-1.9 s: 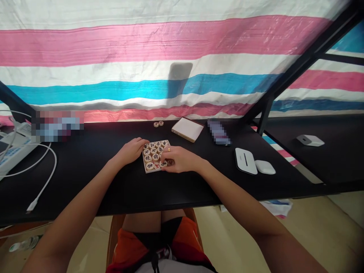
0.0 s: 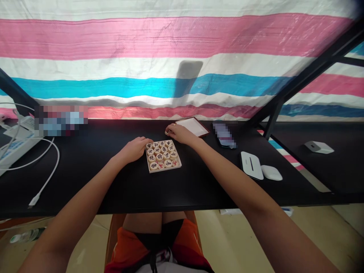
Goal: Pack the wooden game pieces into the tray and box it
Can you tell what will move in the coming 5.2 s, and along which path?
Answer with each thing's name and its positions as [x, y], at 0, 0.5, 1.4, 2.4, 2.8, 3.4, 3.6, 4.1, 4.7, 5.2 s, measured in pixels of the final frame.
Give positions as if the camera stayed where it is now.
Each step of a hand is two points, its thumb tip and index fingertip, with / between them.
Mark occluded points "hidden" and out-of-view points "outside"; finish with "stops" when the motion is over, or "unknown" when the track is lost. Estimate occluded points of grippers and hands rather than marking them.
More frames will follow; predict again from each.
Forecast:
round wooden chess piece: [167, 132] [177, 145] [176, 145] [177, 144] [178, 146] [176, 161] stops
round wooden chess piece: hidden [182, 145] [162, 163] stops
right hand: [168, 133]/[166, 133] [178, 149]/[176, 143] [165, 170]/[162, 172] [180, 146]/[170, 142] [178, 150]/[173, 141] [178, 167]/[174, 161] [178, 166]/[178, 162] [174, 164]/[177, 162] [171, 165]/[170, 161] [170, 165]/[169, 161]

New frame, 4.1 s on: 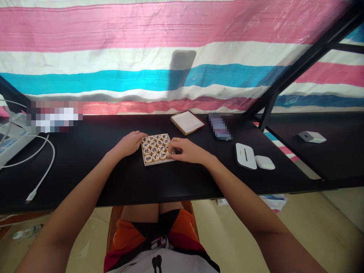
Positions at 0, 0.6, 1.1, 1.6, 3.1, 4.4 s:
left hand: [142, 138]/[148, 137] [142, 138]/[147, 137] [143, 138]/[148, 137] [156, 159]/[158, 137] [157, 159]/[160, 137] [143, 138]/[138, 146]
right hand: [169, 157]/[172, 155] [166, 158]/[166, 154] [165, 158]/[165, 154] [167, 162]/[163, 134] [164, 159]/[161, 135] [182, 136]/[182, 132]

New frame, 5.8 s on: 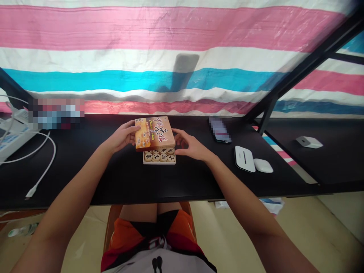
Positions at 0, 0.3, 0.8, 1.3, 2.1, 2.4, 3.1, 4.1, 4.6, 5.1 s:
orange printed box lid: [155, 133] [156, 134] [159, 145] [159, 148] [158, 155] [156, 146] [158, 133] [158, 130] [156, 127] [154, 116]
left hand: [140, 127]/[143, 122] [142, 130]/[144, 123] [149, 137]/[150, 132] [149, 140]/[148, 136] [149, 156]/[147, 151] [153, 147]/[150, 143] [153, 136]/[156, 138] [153, 138]/[155, 140] [153, 136]/[150, 131] [155, 140]/[156, 128]
right hand: [173, 151]/[170, 129] [172, 160]/[167, 136] [179, 140]/[172, 132] [173, 145]/[170, 137] [168, 145]/[168, 138] [172, 137]/[170, 132] [171, 137]/[166, 137] [171, 138]/[173, 130] [171, 135]/[170, 128] [156, 146]/[159, 129]

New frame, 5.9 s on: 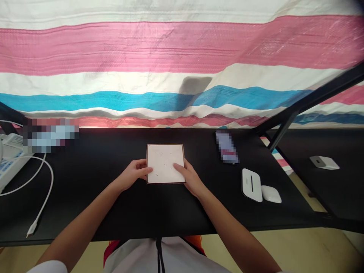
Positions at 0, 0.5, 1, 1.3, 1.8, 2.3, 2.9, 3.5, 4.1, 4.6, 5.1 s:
square tray of wooden chess pieces: [166, 163] [165, 172] hidden hidden hidden hidden hidden [164, 217] hidden hidden [162, 216]
orange printed box lid: [166, 163] [156, 172] [157, 184] [161, 185] [161, 185] [160, 187] [162, 190] [164, 207] [161, 189] [161, 189] [164, 172]
left hand: [153, 169]/[156, 166] [165, 181]/[155, 174] [168, 204]/[172, 200] [145, 193]/[144, 179] [146, 196]/[145, 180] [145, 196]/[144, 180] [147, 202]/[148, 188] [140, 209]/[148, 204] [149, 195]/[146, 183] [149, 194]/[149, 191] [150, 184]/[149, 175]
right hand: [174, 163]/[171, 156] [166, 182]/[162, 172] [172, 187]/[168, 177] [178, 187]/[172, 175] [177, 187]/[176, 173] [176, 190]/[176, 174] [177, 200]/[176, 186] [182, 213]/[178, 214] [174, 187]/[172, 178] [171, 185]/[170, 180] [179, 171]/[177, 164]

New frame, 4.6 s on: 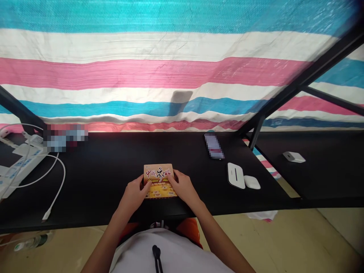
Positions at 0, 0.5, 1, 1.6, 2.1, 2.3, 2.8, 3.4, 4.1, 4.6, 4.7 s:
orange printed box lid: [160, 180] [162, 163] [178, 147] [183, 148] stops
left hand: [150, 182]/[150, 181] [151, 169]/[150, 165] [142, 157]/[144, 153] [149, 199]/[148, 182] [148, 197]/[150, 188] [147, 197]/[149, 190] [151, 197]/[150, 189] [145, 194]/[148, 185] [152, 198]/[152, 189] [152, 197]/[150, 192] [150, 190]/[147, 184]
right hand: [168, 174]/[167, 172] [174, 159]/[173, 155] [192, 154]/[186, 154] [170, 192]/[169, 181] [173, 195]/[170, 187] [173, 195]/[170, 187] [172, 195]/[170, 189] [173, 195]/[169, 188] [172, 194]/[170, 184] [168, 158]/[167, 160] [169, 159]/[168, 160]

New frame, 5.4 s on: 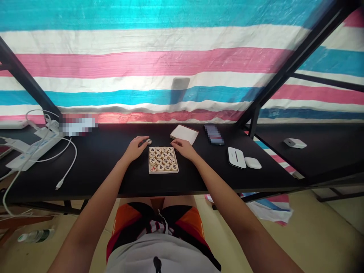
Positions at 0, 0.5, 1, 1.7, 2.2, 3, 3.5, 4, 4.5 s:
round wooden chess piece: [152, 155] [152, 155] [151, 151] [142, 146] hidden hidden hidden [147, 142] [147, 142]
left hand: [147, 143]/[150, 140] [155, 152]/[154, 149] [155, 152]/[153, 149] [147, 147]/[146, 147] [155, 154]/[153, 152] [156, 158]/[154, 154] [155, 155]/[153, 153] [148, 153]/[147, 150] [149, 147]/[150, 147]

